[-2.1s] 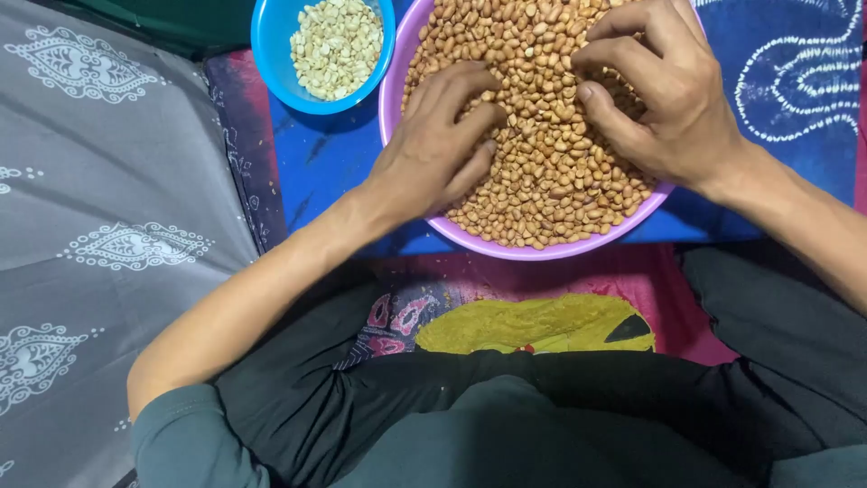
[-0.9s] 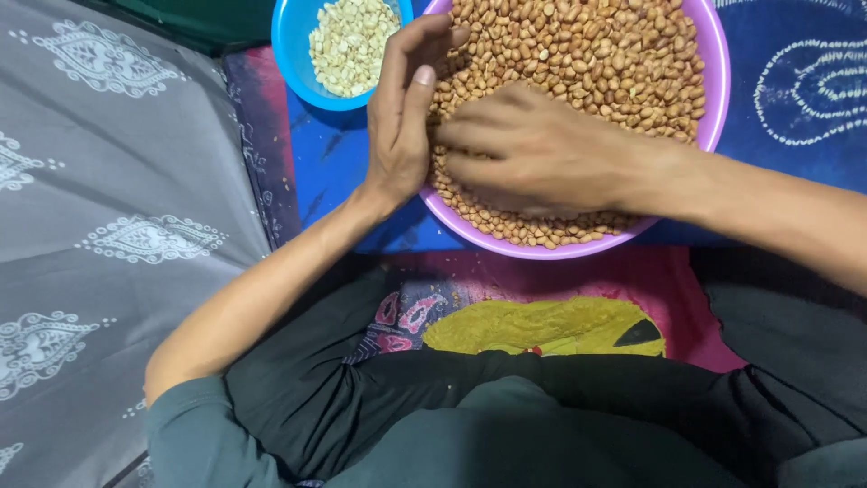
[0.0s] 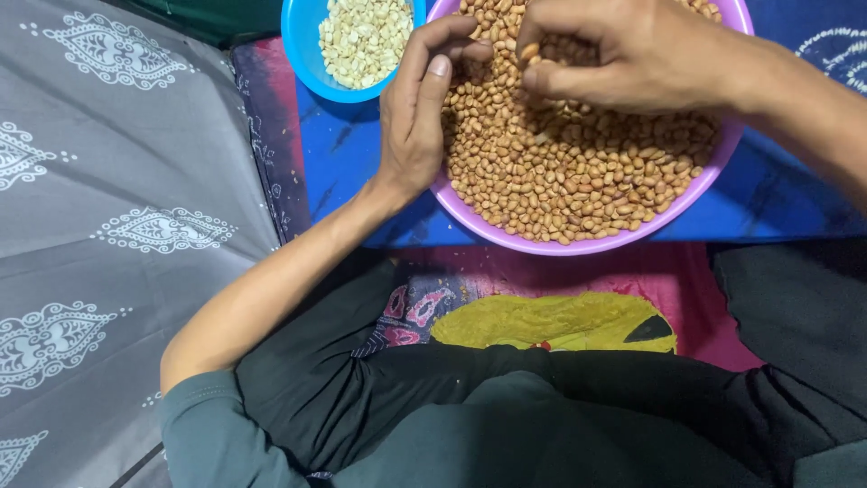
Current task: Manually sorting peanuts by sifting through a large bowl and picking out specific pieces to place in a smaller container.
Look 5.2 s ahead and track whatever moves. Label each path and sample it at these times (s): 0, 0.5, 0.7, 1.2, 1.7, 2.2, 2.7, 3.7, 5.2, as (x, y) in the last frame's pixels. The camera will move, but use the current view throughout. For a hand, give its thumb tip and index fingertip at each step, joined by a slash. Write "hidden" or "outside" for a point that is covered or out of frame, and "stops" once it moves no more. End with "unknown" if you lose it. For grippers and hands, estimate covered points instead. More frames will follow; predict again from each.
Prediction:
left hand: (442, 68)/(467, 23) (463, 81)/(487, 61) (523, 153)/(526, 140) (524, 152)/(517, 143) (347, 43)/(353, 28) (457, 192)/(474, 186) (500, 226)/(538, 226) (534, 167)/(535, 148) (536, 150)/(531, 137)
right hand: (534, 76)/(533, 69) (616, 57)/(577, 35) (609, 88)/(582, 57) (633, 62)/(622, 45) (659, 64)/(643, 42) (667, 138)/(640, 131) (603, 173)/(554, 151) (608, 188)/(596, 186) (554, 161)/(540, 152)

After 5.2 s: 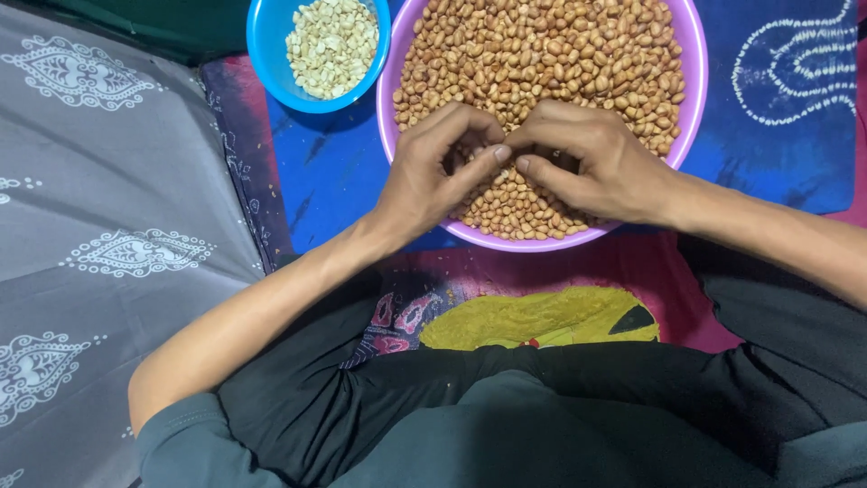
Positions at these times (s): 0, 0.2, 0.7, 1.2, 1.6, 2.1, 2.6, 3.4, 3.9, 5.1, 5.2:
pale split peanut: hidden hidden (486, 168) (479, 165) (445, 146) (399, 121) (348, 91) hidden hidden hidden hidden
pale split peanut: hidden (504, 176) (504, 176) (504, 176) (497, 162) (491, 177) (390, 68) hidden hidden hidden hidden
left hand: (505, 150)/(500, 137) (495, 143)/(499, 136) (469, 168)/(474, 151) (491, 169)/(495, 158) (494, 174)/(498, 163) (484, 187)/(491, 176) (392, 78)/(395, 62) (341, 66)/(339, 45) (507, 134)/(513, 110) (497, 166)/(503, 155) (517, 188)/(507, 173)
right hand: (525, 159)/(510, 152) (533, 150)/(508, 148) (550, 146)/(523, 135) (522, 159)/(506, 142) (524, 149)/(513, 146) (531, 140)/(527, 134) (566, 85)/(563, 87) (567, 85)/(566, 82) (565, 105)/(560, 94) (543, 183)/(537, 178) (539, 190)/(547, 184)

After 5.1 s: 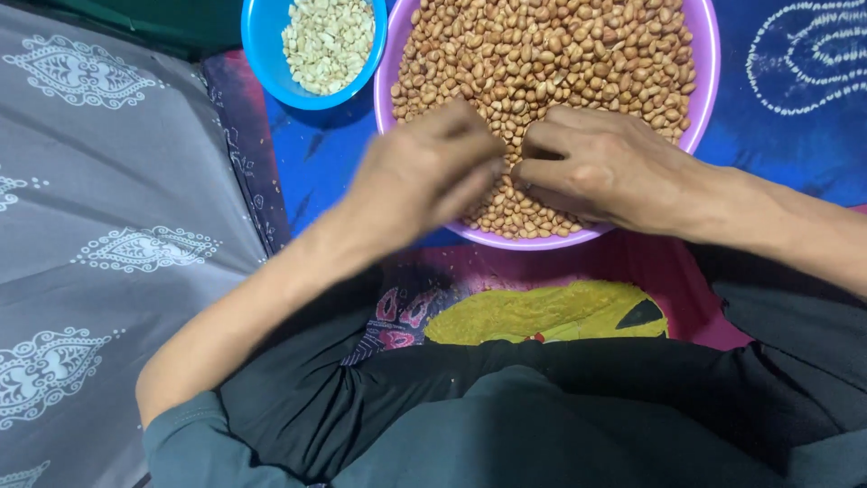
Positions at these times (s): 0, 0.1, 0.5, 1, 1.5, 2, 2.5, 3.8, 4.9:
pale split peanut: hidden hidden hidden (544, 137) (505, 138) hidden hidden hidden hidden
left hand: (488, 164)/(495, 153) (509, 187)/(500, 171) (496, 191)/(494, 166) (497, 171)/(502, 153) (483, 99)/(525, 119) (485, 134)/(533, 93) (467, 113)/(514, 100) (454, 211)/(470, 127) (508, 210)/(509, 200)
right hand: (541, 179)/(534, 174) (537, 187)/(545, 181) (523, 184)/(540, 182) (546, 147)/(543, 136) (538, 129)/(525, 114) (531, 125)/(539, 116) (549, 122)/(548, 115) (585, 147)/(581, 139) (581, 206)/(561, 202)

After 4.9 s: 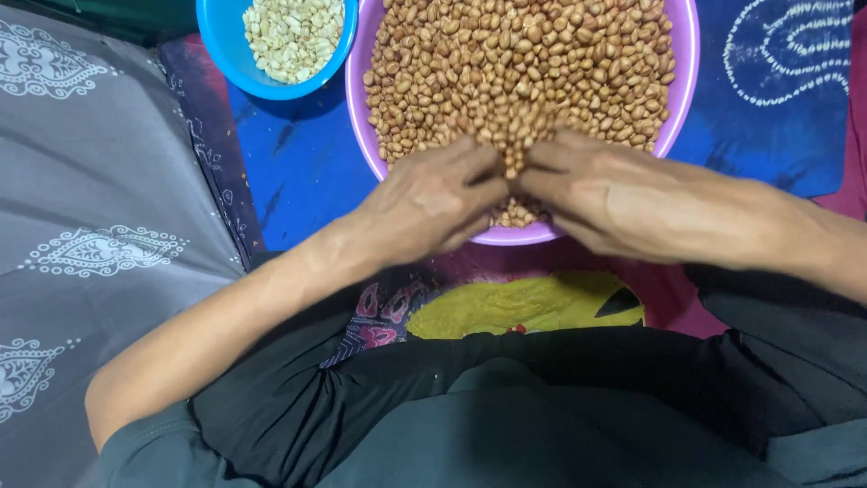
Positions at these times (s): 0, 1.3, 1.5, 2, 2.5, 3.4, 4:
left hand: (490, 201)/(492, 191) (445, 135)/(490, 109) (434, 212)/(464, 212) (470, 147)/(506, 142) (445, 91)/(481, 64) (463, 126)/(478, 98) (479, 112)/(488, 82)
right hand: (565, 196)/(545, 192) (636, 115)/(547, 96) (629, 208)/(578, 214) (575, 135)/(527, 130) (630, 60)/(557, 71) (602, 45)/(576, 23) (585, 57)/(566, 40)

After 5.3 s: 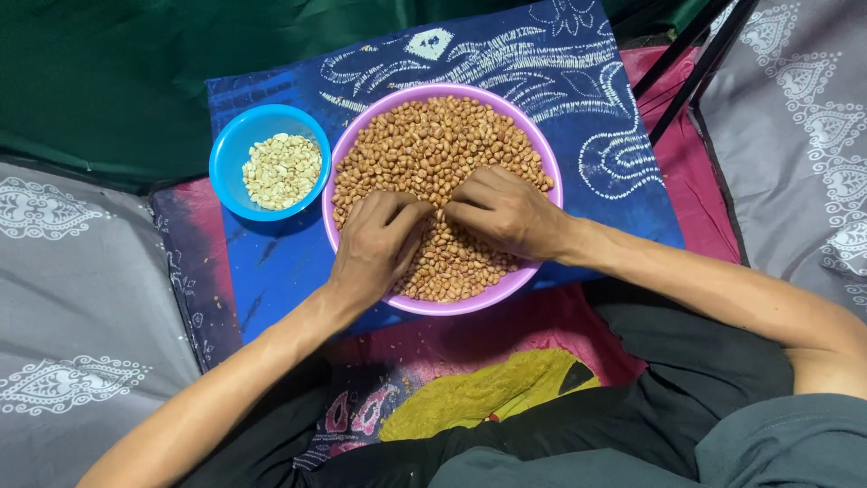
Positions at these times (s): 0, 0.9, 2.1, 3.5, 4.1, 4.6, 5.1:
right hand: (453, 214)/(448, 208) (462, 189)/(453, 189) (457, 202)/(443, 190) (457, 210)/(446, 209) (456, 211)/(439, 203) stops

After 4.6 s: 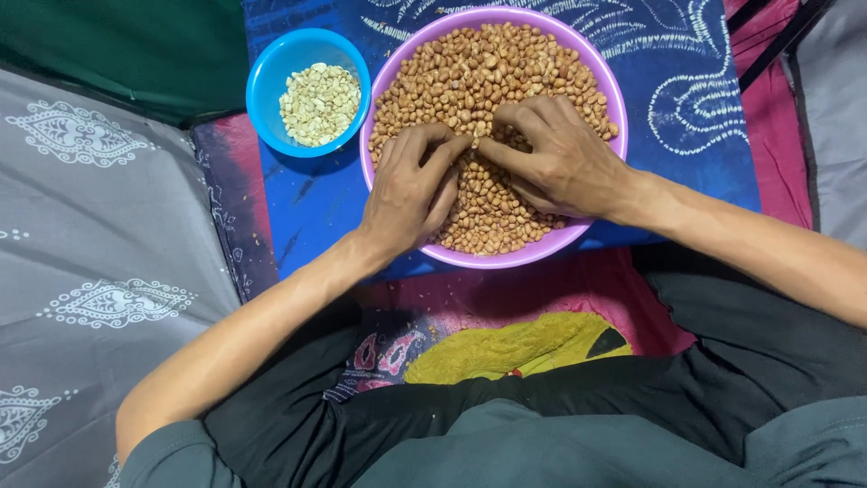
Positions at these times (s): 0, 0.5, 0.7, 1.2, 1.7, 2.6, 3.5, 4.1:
left hand: (452, 169)/(472, 137) (451, 169)/(470, 145) (459, 171)/(466, 144) (467, 164)/(470, 133) stops
right hand: (506, 160)/(478, 142) (504, 155)/(485, 144) (503, 148)/(495, 137) (482, 138)/(489, 130) (488, 135)/(499, 122) (476, 151)/(485, 151) (487, 141)/(494, 135) (488, 136)/(485, 131)

